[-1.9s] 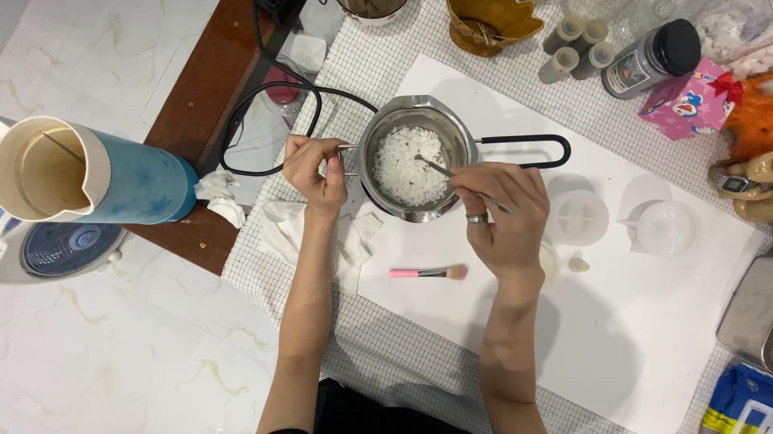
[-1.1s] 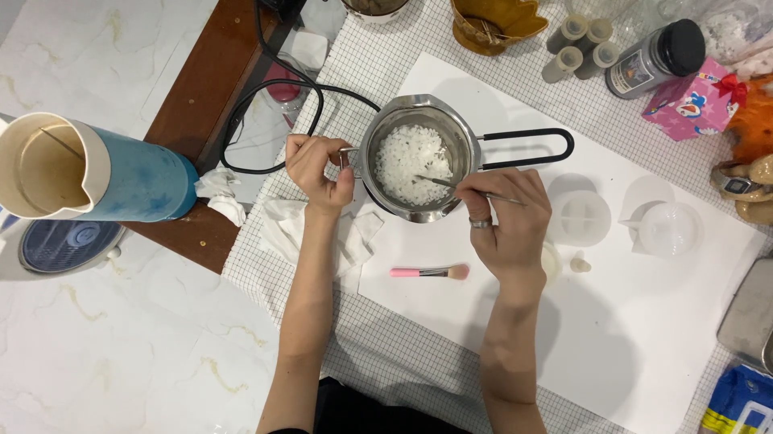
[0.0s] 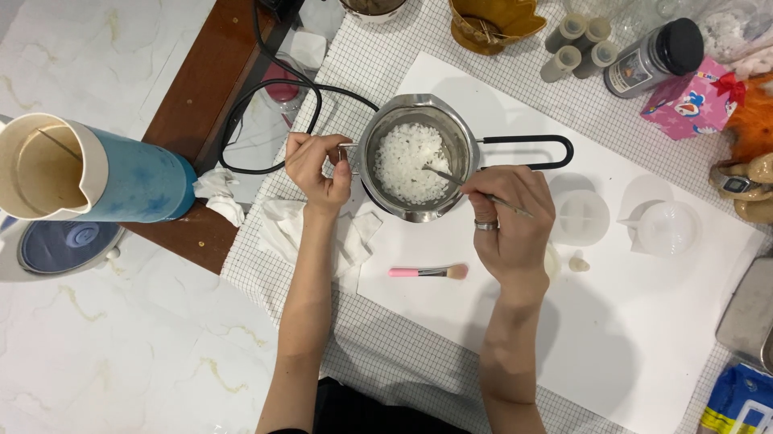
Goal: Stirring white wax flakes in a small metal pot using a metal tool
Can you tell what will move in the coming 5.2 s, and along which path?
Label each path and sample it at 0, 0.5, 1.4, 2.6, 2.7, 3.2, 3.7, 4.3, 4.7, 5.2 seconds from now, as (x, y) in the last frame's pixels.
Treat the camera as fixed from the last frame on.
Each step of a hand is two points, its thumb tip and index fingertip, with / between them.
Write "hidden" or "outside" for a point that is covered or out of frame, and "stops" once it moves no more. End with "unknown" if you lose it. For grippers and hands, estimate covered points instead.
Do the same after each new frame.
right hand: (472, 188)/(463, 193) (472, 190)/(461, 194) (473, 189)/(462, 193) (488, 192)/(475, 197) (483, 189)/(471, 196) (474, 184)/(464, 195) (475, 183)/(464, 191) (473, 184)/(463, 190) stops

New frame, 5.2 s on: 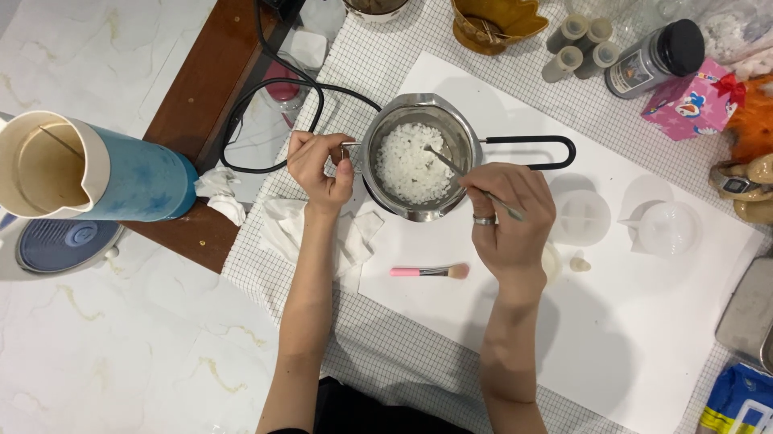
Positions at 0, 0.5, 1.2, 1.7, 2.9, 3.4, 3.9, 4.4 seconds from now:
thin metal stirring tool: (472, 182) (472, 187) (479, 182) (477, 181) (471, 184) (470, 186) (472, 184) (488, 179)
right hand: (472, 182)/(461, 185) (469, 184)/(460, 190) (480, 178)/(466, 184) (474, 178)/(465, 185) (463, 180)/(462, 184) (466, 183)/(460, 191) (469, 181)/(464, 186) (481, 176)/(481, 176)

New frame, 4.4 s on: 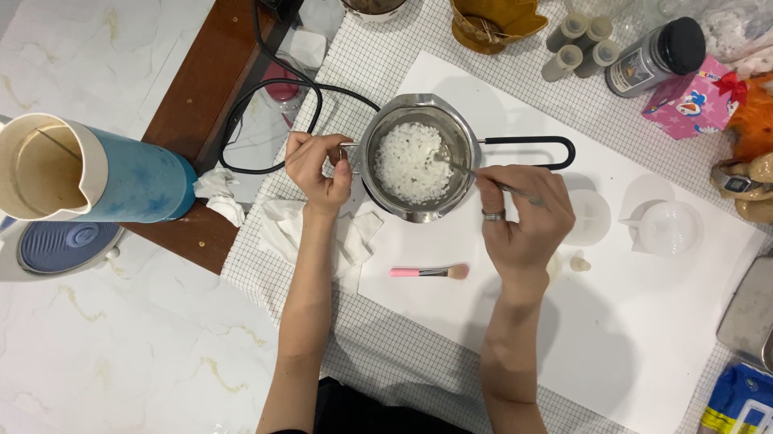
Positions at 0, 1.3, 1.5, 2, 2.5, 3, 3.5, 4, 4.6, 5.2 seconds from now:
thin metal stirring tool: (487, 180) (468, 189) (465, 192) (461, 186) (473, 183) (444, 180) (456, 177) (469, 173) (456, 195) (458, 198)
right hand: (479, 176)/(480, 177) (459, 187)/(458, 191) (459, 193)/(454, 194) (456, 185)/(451, 190) (470, 183)/(464, 190) (445, 186)/(435, 183) (457, 183)/(447, 180) (467, 170)/(458, 168) (454, 193)/(445, 196) (457, 195)/(446, 202)

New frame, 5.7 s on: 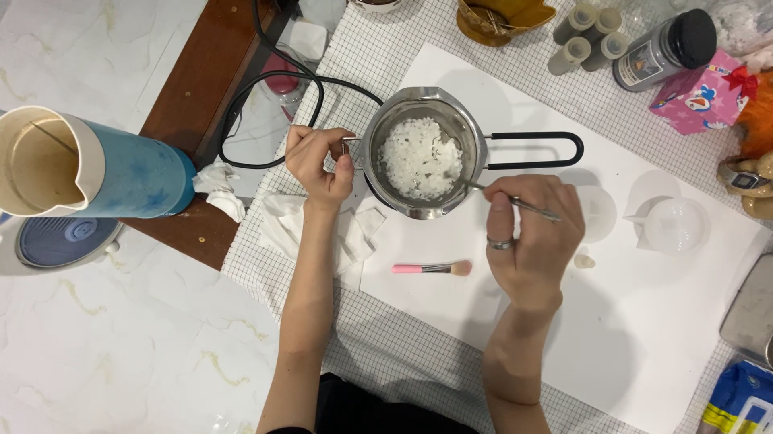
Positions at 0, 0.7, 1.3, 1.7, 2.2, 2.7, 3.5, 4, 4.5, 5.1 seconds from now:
thin metal stirring tool: (502, 195) (494, 196) (497, 188) (498, 184) (507, 196) (491, 188) (496, 181) (452, 170) (456, 175) (446, 163)
right hand: (502, 195)/(487, 197) (492, 190)/(480, 194) (498, 185)/(485, 186) (502, 183)/(488, 182) (509, 195)/(495, 194) (494, 186)/(483, 188) (497, 184)/(486, 180) (460, 181)/(445, 176) (466, 185)/(451, 184) (460, 182)/(443, 179)

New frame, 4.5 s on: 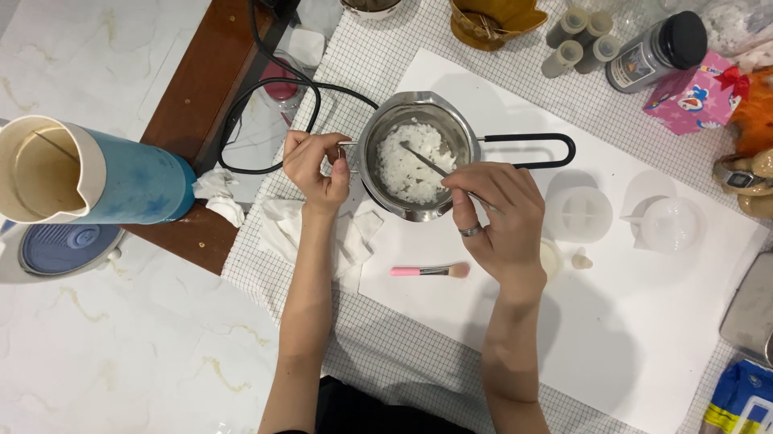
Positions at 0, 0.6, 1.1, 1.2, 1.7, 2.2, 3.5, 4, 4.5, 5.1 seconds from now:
thin metal stirring tool: (449, 177) (439, 165) (455, 165) (461, 167) (440, 172) (477, 169) (438, 203) (447, 168) (492, 188) (470, 195)
right hand: (459, 187)/(445, 185) (453, 184)/(436, 181) (464, 175)/(449, 173) (465, 175)/(452, 173) (453, 181)/(438, 177) (486, 174)/(475, 173) (439, 205)/(430, 208) (454, 176)/(441, 174) (491, 186)/(483, 187) (474, 198)/(462, 199)

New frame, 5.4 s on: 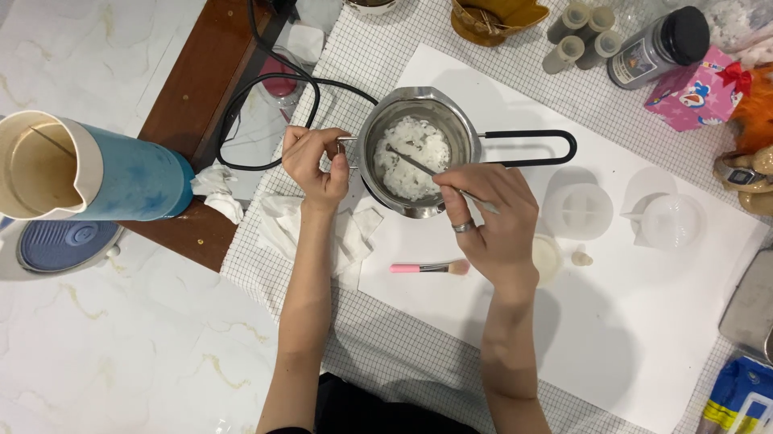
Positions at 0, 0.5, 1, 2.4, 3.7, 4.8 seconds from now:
thin metal stirring tool: (442, 178) (468, 161) (490, 187) (473, 215) (458, 166) (457, 170)
right hand: (448, 182)/(437, 181) (467, 166)/(457, 163) (492, 192)/(488, 189) (466, 212)/(461, 218) (468, 176)/(459, 171) (463, 178)/(455, 174)

